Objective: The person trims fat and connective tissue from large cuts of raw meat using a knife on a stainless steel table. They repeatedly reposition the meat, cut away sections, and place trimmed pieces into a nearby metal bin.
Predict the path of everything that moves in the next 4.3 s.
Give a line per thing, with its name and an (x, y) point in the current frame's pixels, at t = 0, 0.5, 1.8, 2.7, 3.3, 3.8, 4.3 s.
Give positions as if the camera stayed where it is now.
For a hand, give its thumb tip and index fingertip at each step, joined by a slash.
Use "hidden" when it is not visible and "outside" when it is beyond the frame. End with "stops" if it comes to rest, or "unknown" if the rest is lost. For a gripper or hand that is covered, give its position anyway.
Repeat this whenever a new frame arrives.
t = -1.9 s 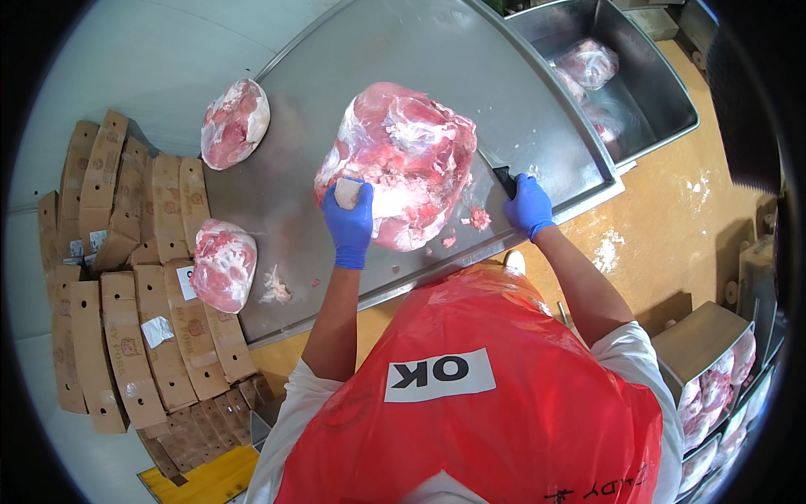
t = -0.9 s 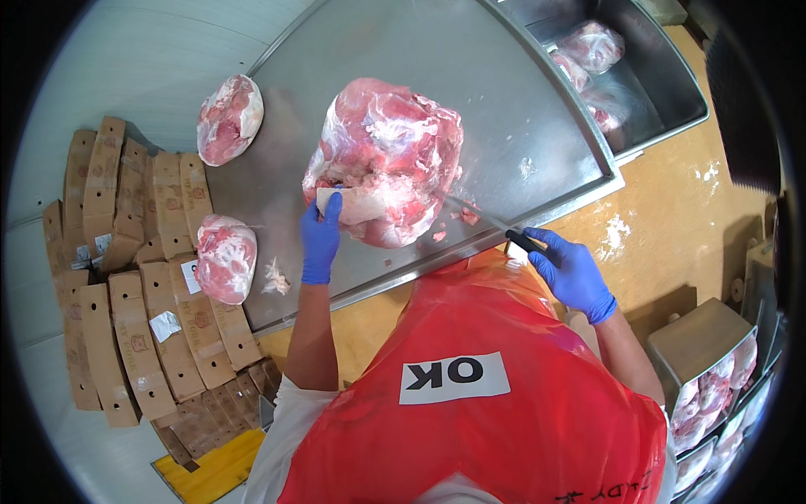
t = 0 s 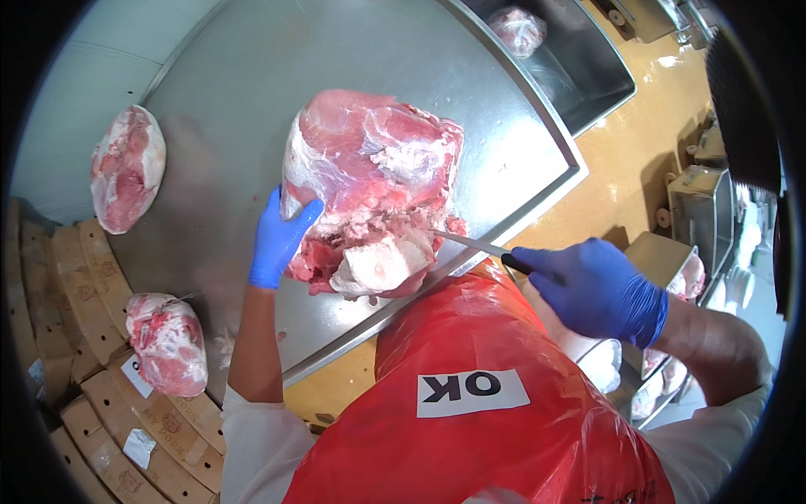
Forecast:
large bone-in cut of raw pork: (371, 192) (370, 194) (376, 195) (348, 175) (359, 165) (365, 163) (352, 165)
black-handled knife: (501, 255) (514, 268) (491, 245) (476, 236) (479, 221) (495, 235) (533, 201)
left hand: (315, 203)/(295, 181) (320, 216)/(296, 190) (338, 225)/(295, 193) (295, 204)/(268, 187) (382, 232)/(345, 200) (307, 197)/(272, 170) (304, 187)/(281, 173)
right hand: (535, 279)/(519, 263) (560, 304)/(542, 275) (524, 283)/(517, 250) (488, 262)/(487, 232) (500, 246)/(495, 221) (515, 265)/(510, 236) (569, 218)/(549, 203)

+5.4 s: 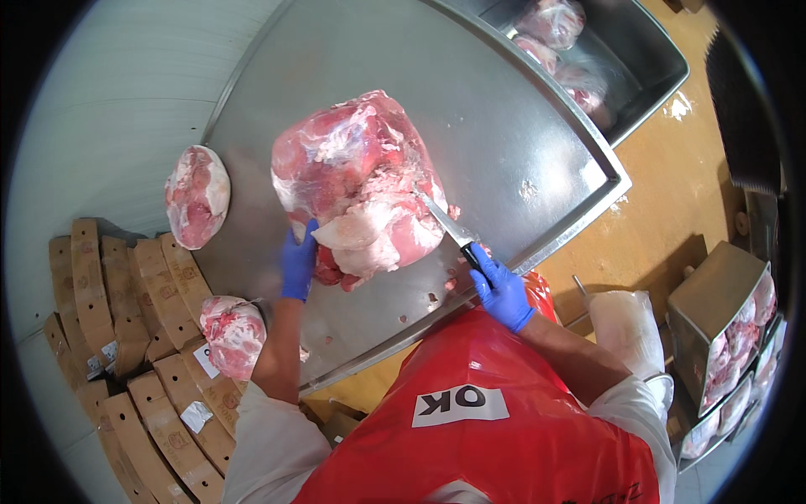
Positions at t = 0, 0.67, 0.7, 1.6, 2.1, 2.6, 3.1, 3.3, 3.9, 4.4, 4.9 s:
black-handled knife: (463, 244) (499, 201) (495, 198) (462, 232) (505, 221) (483, 231) (533, 233) (524, 175) (484, 158) stops
ragged strip of meat trimming: hidden hidden hidden hidden hidden hidden hidden hidden hidden (437, 176) (463, 177)
left hand: (310, 223)/(307, 217) (319, 209)/(308, 199) (319, 209)/(308, 200) (314, 225)/(296, 218) (374, 229)/(346, 211) (377, 229)/(347, 215) (362, 225)/(340, 216) (357, 216)/(341, 216) (352, 214)/(340, 215) (349, 213)/(335, 215) (343, 218)/(331, 219)
right hand: (476, 275)/(476, 245) (533, 212)/(513, 199) (530, 208)/(511, 196) (475, 264)/(473, 233) (531, 237)/(514, 218) (496, 254)/(494, 223) (538, 254)/(545, 221) (538, 207)/(546, 180) (404, 201)/(411, 180) (427, 180)/(423, 178) (452, 190)/(446, 187)

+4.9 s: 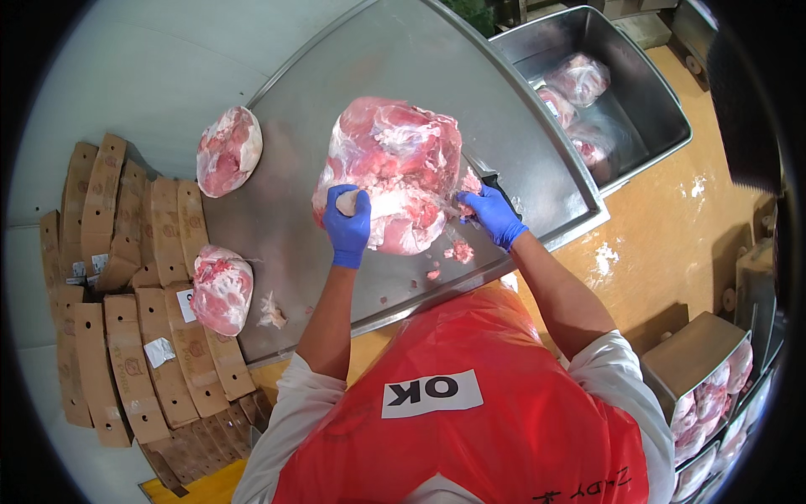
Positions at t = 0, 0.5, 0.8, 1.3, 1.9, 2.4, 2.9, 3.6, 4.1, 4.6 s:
ragged strip of meat trimming: (469, 189) (445, 197) (432, 181) (435, 169) hidden hidden (458, 174) (477, 229) stops
left hand: (363, 192)/(354, 190) (363, 194)/(353, 191) (364, 195)/(354, 192) (363, 196)/(355, 193) (361, 196)/(353, 193) (358, 196)/(344, 188) (354, 196)/(347, 192) (358, 195)/(345, 187) (362, 193)/(346, 183) (358, 209)/(320, 191)
right hand: (457, 196)/(453, 195) (433, 200)/(442, 196) (421, 191)/(428, 190) (428, 179)/(426, 185) (425, 205)/(427, 192) (419, 209)/(422, 205) (444, 179)/(449, 186) (479, 188)/(476, 194) (484, 177)/(479, 181) (493, 219)/(491, 213)

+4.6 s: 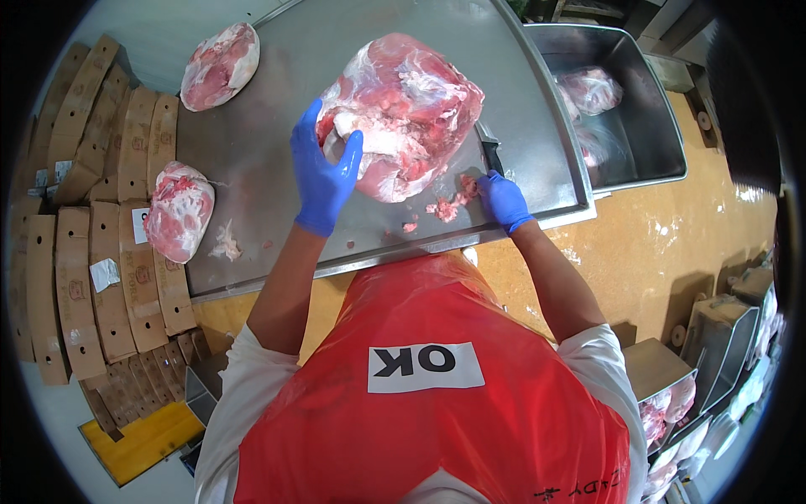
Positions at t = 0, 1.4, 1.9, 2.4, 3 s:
left hand: (357, 138)/(322, 108) (406, 227)/(401, 231) (435, 224)/(438, 213) (348, 221)/(348, 223) (305, 250)/(317, 252)
right hand: (482, 188)/(480, 183) (443, 216)/(446, 206) (444, 229)/(443, 212) (467, 204)/(462, 191) (417, 238)/(411, 236)

